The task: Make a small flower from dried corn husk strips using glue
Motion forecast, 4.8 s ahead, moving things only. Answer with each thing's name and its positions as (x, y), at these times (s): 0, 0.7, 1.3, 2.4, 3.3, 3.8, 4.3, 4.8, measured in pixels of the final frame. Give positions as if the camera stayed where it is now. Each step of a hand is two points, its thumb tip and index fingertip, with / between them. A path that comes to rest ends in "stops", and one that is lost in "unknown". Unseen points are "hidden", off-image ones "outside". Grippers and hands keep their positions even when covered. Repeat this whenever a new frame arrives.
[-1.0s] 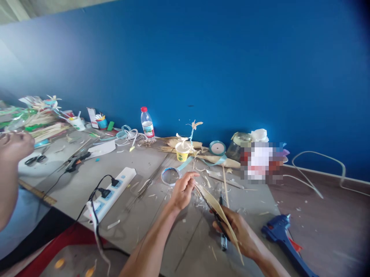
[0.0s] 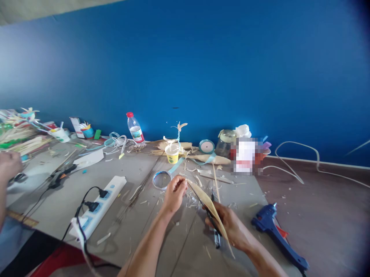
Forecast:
large dried corn husk: (209, 204) (207, 204) (206, 207) (234, 184) (238, 184) stops
black-handled scissors: (209, 215) (210, 218) (211, 217) (232, 191) (249, 193) stops
small corn husk strip: hidden hidden (187, 183) (192, 190) (205, 197) (214, 204) (212, 198) (214, 198)
left hand: (187, 181)/(187, 185) (187, 181)/(186, 187) (190, 182)/(189, 188) (191, 183)/(190, 186) (202, 193)/(202, 196) (212, 207)/(212, 206) (208, 201)/(206, 207) (207, 200)/(207, 206)

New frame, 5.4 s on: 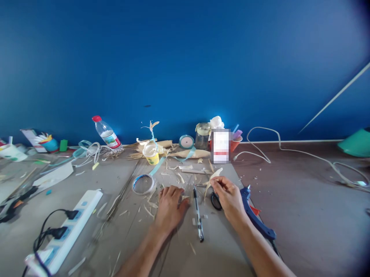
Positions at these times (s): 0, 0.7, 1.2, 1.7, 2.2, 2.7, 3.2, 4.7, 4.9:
small corn husk strip: (203, 185) (204, 186) (200, 185) (192, 195) (195, 194) (192, 196) (193, 198) (189, 194) (186, 195)
small corn husk strip: hidden hidden (188, 195) (187, 194) (189, 195) (190, 196) (191, 199) (186, 193) (180, 189)
left hand: (184, 198)/(186, 191) (178, 194)/(182, 194) (185, 195)/(187, 197) (189, 198)/(190, 191) (190, 197)/(190, 190) (192, 196)/(190, 198) (194, 199)/(192, 204) (184, 190)/(183, 193) (178, 185)/(177, 190)
right hand: (212, 180)/(212, 182) (214, 180)/(213, 182) (204, 186)/(205, 189) (194, 198)/(195, 201) (194, 198)/(196, 200) (194, 197)/(194, 200) (193, 196)/(191, 199) (191, 197)/(190, 200) (195, 198)/(191, 197)

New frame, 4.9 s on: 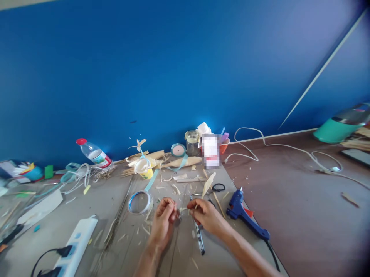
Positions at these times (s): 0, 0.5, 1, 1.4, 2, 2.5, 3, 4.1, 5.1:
large dried corn husk: (209, 183) (209, 183) (209, 183) (209, 183) (207, 181) (204, 174) hidden hidden (198, 173)
black-handled scissors: (213, 192) (213, 192) (213, 192) (213, 192) (213, 192) (213, 192) (213, 192) (212, 191) (220, 195)
small corn husk strip: (183, 209) (190, 205) hidden hidden hidden hidden hidden hidden hidden
small corn husk strip: (176, 206) (168, 206) stops
left hand: (173, 203)/(173, 207) (167, 203)/(166, 207) (168, 207)/(168, 210) (168, 207)/(168, 209) (169, 206)/(169, 210) (168, 205)/(168, 209) (167, 204)/(167, 208) (170, 205)/(169, 209) (165, 203)/(164, 206)
right hand: (192, 212)/(188, 210) (192, 212)/(187, 203) (214, 207)/(214, 201) (214, 207)/(208, 189) (210, 200)/(207, 181) (207, 179)/(207, 182) (205, 192)/(205, 185) (211, 202)/(207, 181) (215, 196)/(209, 192)

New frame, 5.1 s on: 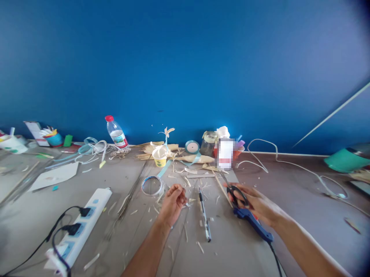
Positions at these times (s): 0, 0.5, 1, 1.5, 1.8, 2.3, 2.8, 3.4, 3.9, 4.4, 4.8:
black-handled scissors: (232, 192) (194, 214) (189, 209) (193, 211) (224, 192) (223, 190) (224, 191) stops
small corn husk strip: (183, 189) (182, 188) (184, 189) (184, 189) (183, 187) (187, 187) (186, 187) (185, 187) (185, 188) (191, 195) (191, 196)
left hand: (182, 188)/(180, 191) (181, 187)/(180, 189) (183, 188)/(182, 189) (183, 188)/(181, 190) (181, 186)/(179, 188) (187, 191)/(187, 190) (186, 191)/(184, 187) (185, 190)/(183, 188) (186, 190)/(183, 189) (193, 195)/(191, 195) (195, 198)/(193, 200)
right hand: (232, 189)/(223, 187) (190, 218)/(188, 210) (189, 218)/(186, 207) (191, 213)/(188, 207) (224, 202)/(225, 192) (225, 197)/(228, 199) (213, 187)/(210, 188) (199, 194)/(196, 195) (197, 192)/(199, 198) (203, 191)/(202, 196) (205, 192)/(206, 197)

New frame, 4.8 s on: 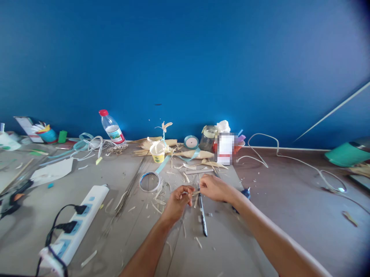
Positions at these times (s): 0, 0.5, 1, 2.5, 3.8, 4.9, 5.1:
small corn husk strip: (196, 192) (202, 183) (195, 191) (197, 190) (202, 196) (195, 183) (193, 182)
small corn husk strip: (190, 193) (193, 189) (191, 192) (196, 194) (186, 185) stops
left hand: (194, 195)/(192, 197) (191, 191)/(188, 188) (194, 193)/(190, 191) (198, 196)/(197, 200) (187, 189)/(186, 191) (186, 186)/(185, 187) (186, 187)/(186, 188)
right hand: (204, 189)/(205, 193) (204, 179)/(202, 183) (197, 191)/(195, 194) (197, 190)/(198, 196) (209, 201)/(202, 201) (200, 181)/(198, 185) (198, 181)/(196, 184)

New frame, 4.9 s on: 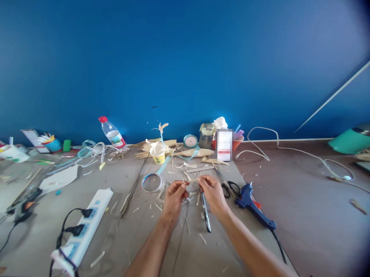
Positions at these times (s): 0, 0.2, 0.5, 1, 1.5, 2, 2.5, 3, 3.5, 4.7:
small corn husk strip: (195, 181) (193, 180) (189, 178) (193, 181) (189, 178) (189, 180) (189, 180) (190, 179) (190, 179) (198, 190)
small corn husk strip: (187, 182) (187, 182) (186, 181) (184, 182) (186, 183) (188, 184) (188, 184) (189, 184) (187, 184) (176, 179)
left hand: (186, 184)/(186, 185) (186, 185)/(186, 186) (185, 185)/(186, 185) (183, 184)/(184, 184) (185, 186)/(187, 186) (188, 186)/(189, 189) (190, 187)/(190, 191) (190, 188)/(191, 192) (187, 186)/(188, 190) (176, 182)/(176, 183)
right hand: (199, 178)/(198, 182) (198, 179)/(196, 182) (194, 181)/(192, 183) (197, 181)/(195, 185) (192, 182)/(193, 187) (191, 184)/(190, 186) (192, 183)/(191, 186) (192, 183)/(191, 186) (193, 183)/(193, 188) (203, 191)/(196, 189)

